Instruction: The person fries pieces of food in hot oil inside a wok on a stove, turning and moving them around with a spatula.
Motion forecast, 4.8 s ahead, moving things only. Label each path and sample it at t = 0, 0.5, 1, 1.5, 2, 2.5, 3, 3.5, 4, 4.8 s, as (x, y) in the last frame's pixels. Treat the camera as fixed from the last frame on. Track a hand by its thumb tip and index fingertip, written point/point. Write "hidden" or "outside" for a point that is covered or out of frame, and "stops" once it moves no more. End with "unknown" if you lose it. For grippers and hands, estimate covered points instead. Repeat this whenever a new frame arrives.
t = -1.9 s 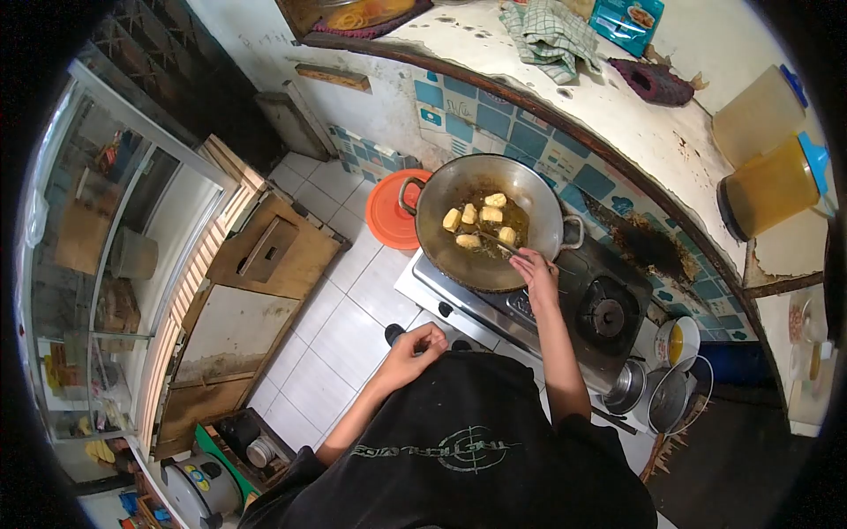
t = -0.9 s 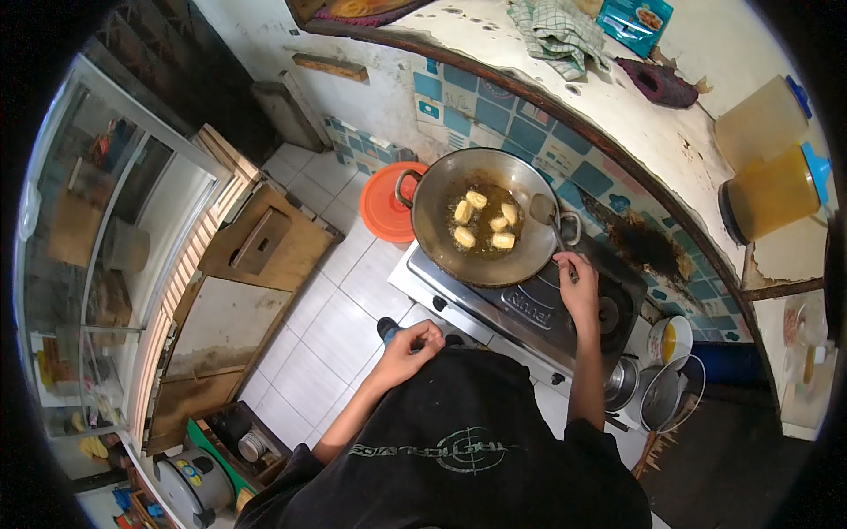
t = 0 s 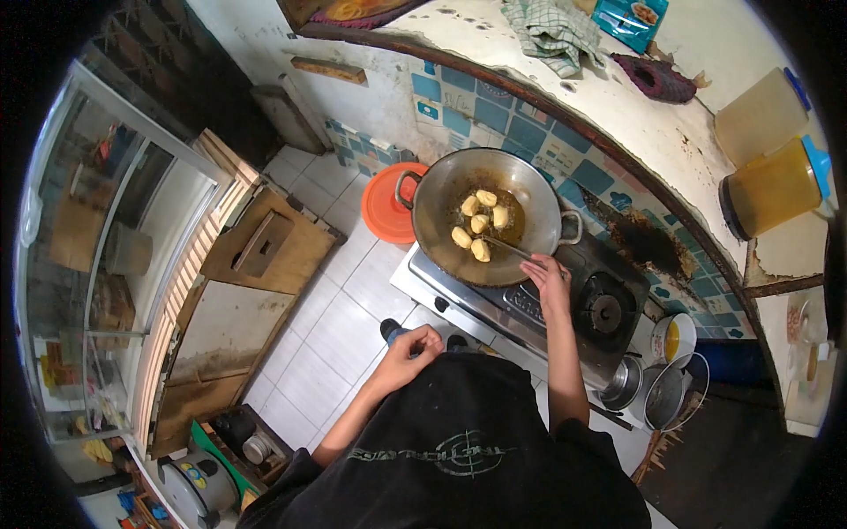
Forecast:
metal spatula: (510, 247) (530, 238) (537, 245) (496, 247) (510, 241) (535, 225) (540, 224) (537, 232) (499, 252) (522, 235)
golden fried food piece: (461, 237) (461, 225) (461, 225) (447, 214) (464, 212) stops
golden fried food piece: (480, 250) (479, 239) (479, 239) (463, 226) (486, 234) (473, 234) stops
golden fried food piece: (479, 224) (507, 228) (504, 230) (496, 228) (496, 228) (496, 228) (496, 228) (496, 228) (489, 233) (480, 237)
left hand: (442, 346)/(437, 350) (442, 343)/(439, 347) (439, 341)/(435, 345) (434, 342)/(431, 347) (433, 344)/(430, 350) (330, 499)/(336, 481) (342, 508)/(344, 497) (430, 339)/(429, 351) (407, 308)/(406, 319) (384, 301)/(382, 312)
right hand: (547, 255)/(535, 257) (578, 263)/(564, 263) (551, 268)/(545, 266) (533, 257)/(522, 256) (553, 262)/(541, 258) (571, 247)/(562, 248) (573, 241)/(565, 241) (553, 253)/(548, 255) (522, 265)/(511, 266) (528, 272)/(527, 270)

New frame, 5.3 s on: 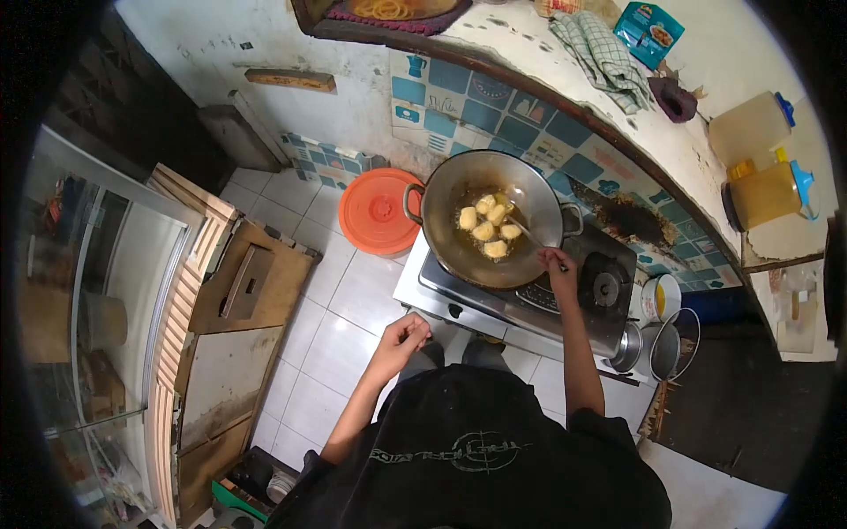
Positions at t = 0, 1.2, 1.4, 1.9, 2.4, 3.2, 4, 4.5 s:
metal spatula: (528, 234) (538, 216) (563, 235) (524, 242) (521, 238) (517, 237) (522, 259) (514, 245)
golden fried food piece: (498, 213) (514, 200) (514, 200) (514, 200) (518, 202) (510, 196) (501, 196) (501, 196)
golden fried food piece: (510, 231) (518, 235) (518, 235) (506, 234) (528, 225) (539, 213) stops
golden fried food piece: (495, 249) (495, 249) (495, 249) (495, 249) (495, 249) (495, 249) (508, 231) (516, 228)
left hand: (428, 325)/(428, 336) (449, 300)/(447, 312) (448, 297)/(446, 310) (450, 303)/(448, 314) stops
right hand: (549, 250)/(541, 250) (558, 245)/(553, 247) (571, 258)/(568, 260) (539, 256)/(530, 255) (539, 259)/(529, 260) (532, 267)/(526, 265) (543, 275)/(534, 279) (531, 252)/(523, 258)

